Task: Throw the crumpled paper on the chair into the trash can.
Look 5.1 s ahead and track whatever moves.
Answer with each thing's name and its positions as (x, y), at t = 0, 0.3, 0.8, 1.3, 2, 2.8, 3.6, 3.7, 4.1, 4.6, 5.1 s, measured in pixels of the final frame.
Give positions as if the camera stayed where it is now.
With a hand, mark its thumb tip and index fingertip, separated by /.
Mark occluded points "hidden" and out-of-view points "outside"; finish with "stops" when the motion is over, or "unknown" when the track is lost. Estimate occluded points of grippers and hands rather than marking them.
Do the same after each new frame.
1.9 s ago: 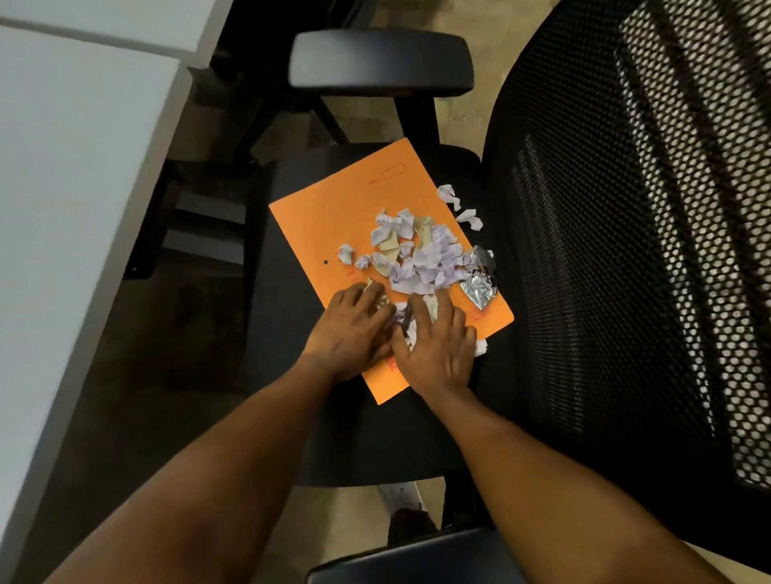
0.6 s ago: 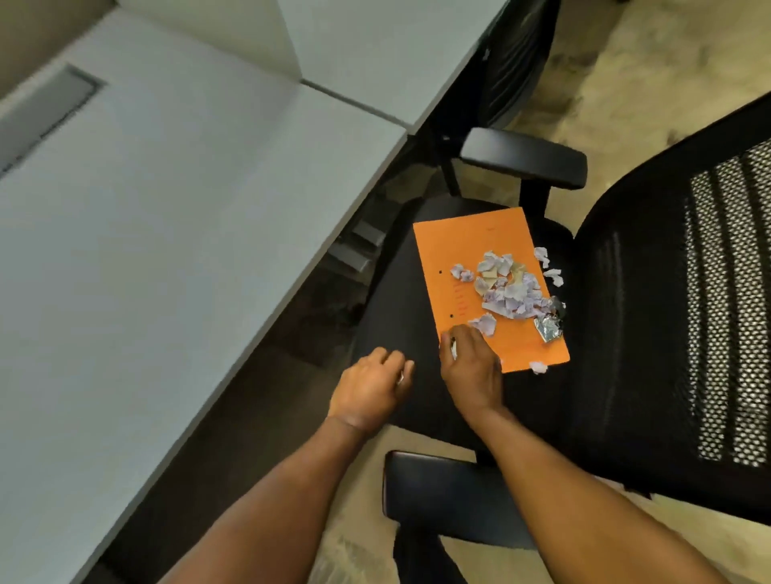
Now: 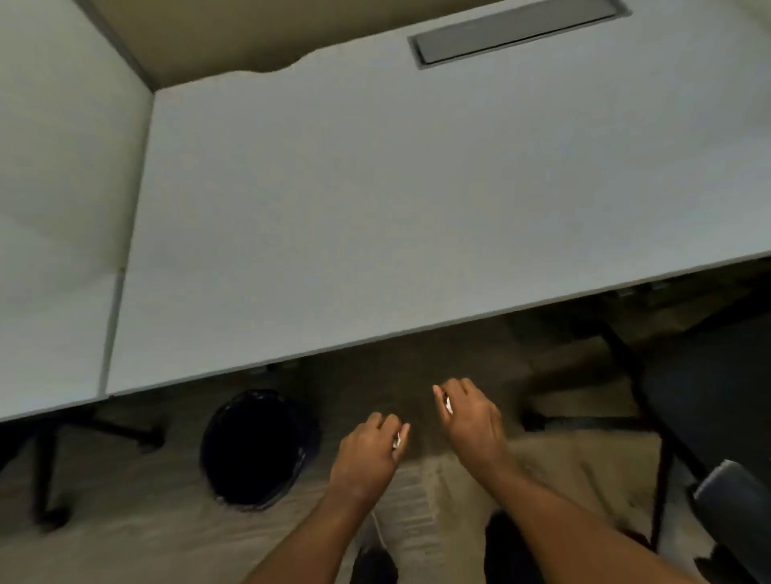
handful of crumpled paper: (396, 442) (287, 464) (256, 458) (271, 451) (271, 451) hidden hidden hidden hidden hidden hidden
handful of crumpled paper: (448, 405) (325, 441) (286, 435) (295, 448) (295, 448) hidden hidden hidden hidden hidden hidden
left hand: (406, 433)/(392, 441) (264, 450)/(258, 466) (230, 451)/(231, 460) (246, 475)/(238, 463) (292, 465)/(288, 436) (640, 456)/(619, 413) outside outside outside outside outside
right hand: (438, 395)/(446, 402) (280, 437)/(285, 441) (237, 445)/(248, 444) (248, 465)/(255, 445) (267, 455)/(286, 441) (703, 440)/(701, 424) outside outside outside outside outside

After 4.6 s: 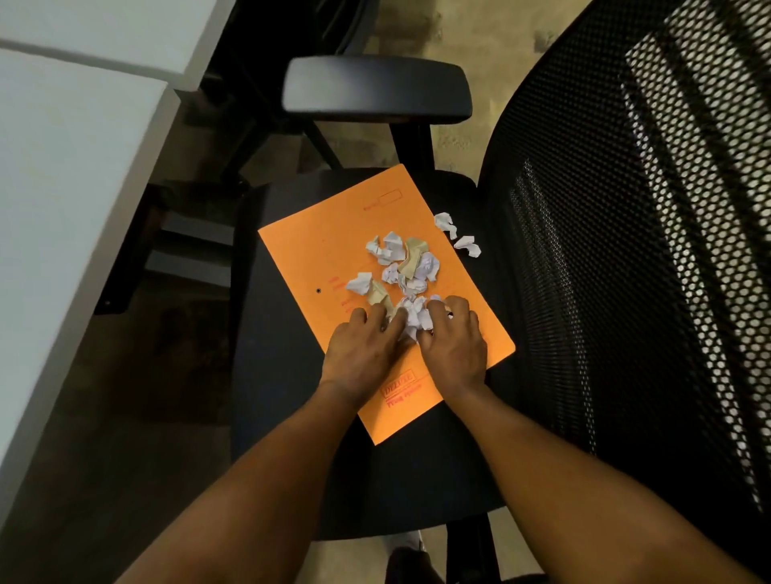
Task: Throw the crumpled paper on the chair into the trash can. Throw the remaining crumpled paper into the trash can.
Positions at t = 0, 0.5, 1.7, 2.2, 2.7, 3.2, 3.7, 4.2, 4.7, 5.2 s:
handful of white and yellow crumpled paper: (388, 311) (384, 313) outside outside outside hidden hidden hidden hidden hidden
handful of crumpled paper and foil: (436, 314) (455, 322) outside outside outside hidden hidden hidden hidden hidden
left hand: (404, 341)/(394, 313) (397, 349)/(392, 339) outside outside outside outside outside outside (333, 488)/(295, 413) (374, 344)/(355, 282)
right hand: (424, 336)/(432, 309) (447, 331)/(457, 318) outside outside outside outside outside outside (384, 432)/(412, 370) (392, 348)/(424, 295)

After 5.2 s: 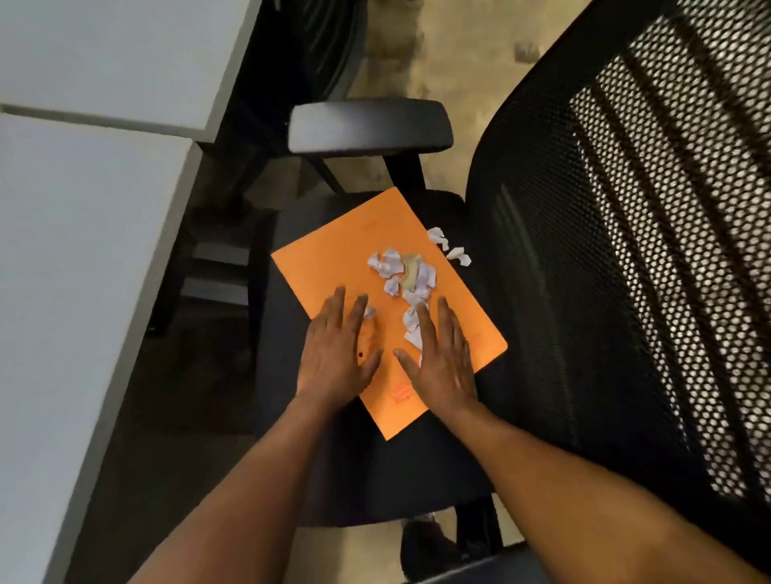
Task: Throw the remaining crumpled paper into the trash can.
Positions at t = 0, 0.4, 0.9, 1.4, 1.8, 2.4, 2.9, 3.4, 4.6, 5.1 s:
handful of white crumpled paper: (387, 265) (394, 269) (373, 328) (234, 467) outside outside outside outside hidden hidden
handful of white crumpled paper: (413, 325) (415, 338) (409, 357) (304, 456) outside outside outside outside hidden hidden
left hand: (380, 350)/(360, 296) (412, 299)/(406, 263) (382, 323)/(370, 329) (240, 457)/(235, 481) outside outside outside outside unknown
right hand: (397, 353)/(422, 304) (403, 350)/(411, 333) (396, 348)/(417, 358) (267, 452)/(309, 473) outside outside outside outside outside outside

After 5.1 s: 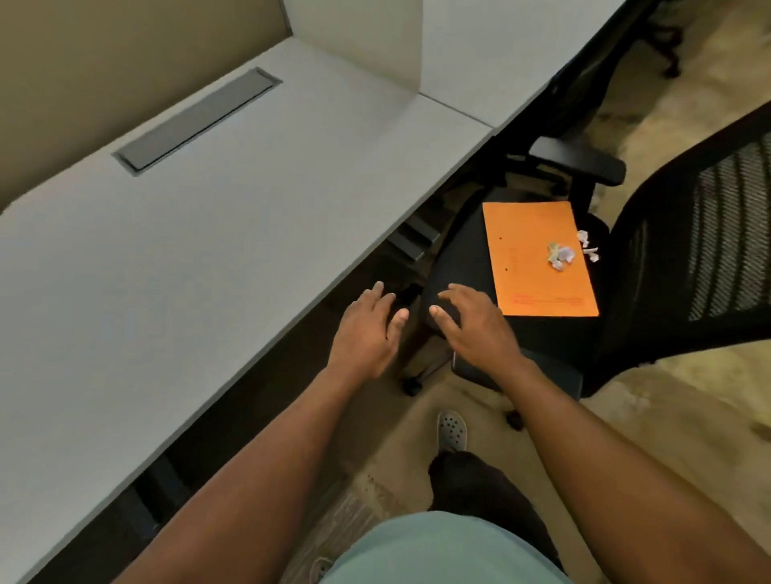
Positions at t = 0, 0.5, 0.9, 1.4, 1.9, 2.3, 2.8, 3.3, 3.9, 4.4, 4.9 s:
yellow and lilac crumpled paper: (560, 255) (560, 255) (560, 255) (566, 262) (547, 276) (508, 283) (426, 301) (255, 493) outside outside hidden
two white crumpled paper scraps: (588, 246) (588, 246) (588, 246) (581, 242) (584, 255) (569, 270) (452, 272) (269, 439) outside outside hidden
left hand: (404, 310)/(392, 290) (519, 246)/(504, 226) (536, 264)/(533, 236) (567, 271)/(570, 247) (548, 270)/(544, 266) (512, 277)/(502, 278) (416, 299)/(413, 307) (244, 504)/(247, 514) outside outside outside
right hand: (434, 308)/(441, 292) (538, 252)/(557, 237) (560, 240)/(575, 234) (577, 243)/(582, 232) (584, 248)/(589, 253) (568, 263)/(571, 269) (443, 266)/(455, 270) (255, 437)/(274, 443) outside outside outside

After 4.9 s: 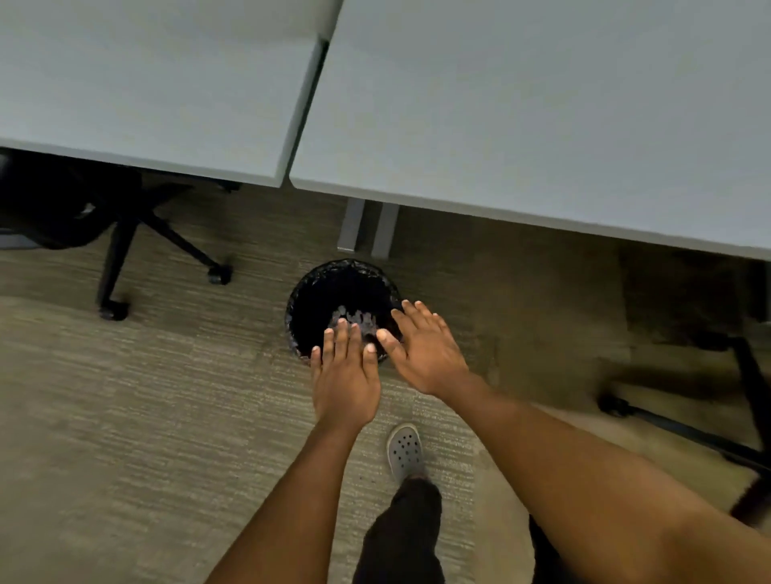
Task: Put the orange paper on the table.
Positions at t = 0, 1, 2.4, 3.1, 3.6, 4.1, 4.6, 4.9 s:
left hand: (368, 347)/(352, 324) outside outside outside outside (723, 17)/outside outside outside
right hand: (383, 331)/(395, 307) outside outside outside outside outside outside outside

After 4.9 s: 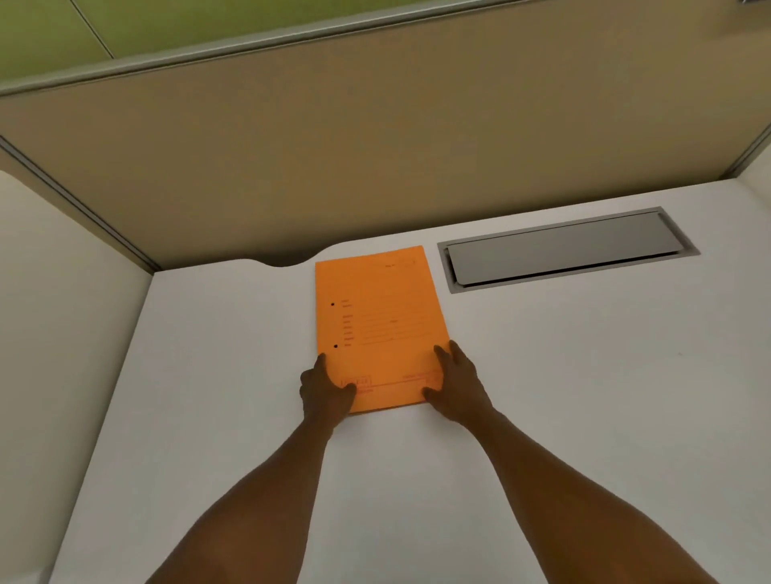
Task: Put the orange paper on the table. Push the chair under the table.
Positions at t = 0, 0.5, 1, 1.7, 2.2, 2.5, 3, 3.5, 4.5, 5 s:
left hand: (351, 384)/(320, 356) (348, 392)/(325, 358) (351, 506)/(331, 464) outside unknown
right hand: (424, 388)/(442, 345) (417, 393)/(441, 352) (413, 496)/(443, 440) outside unknown

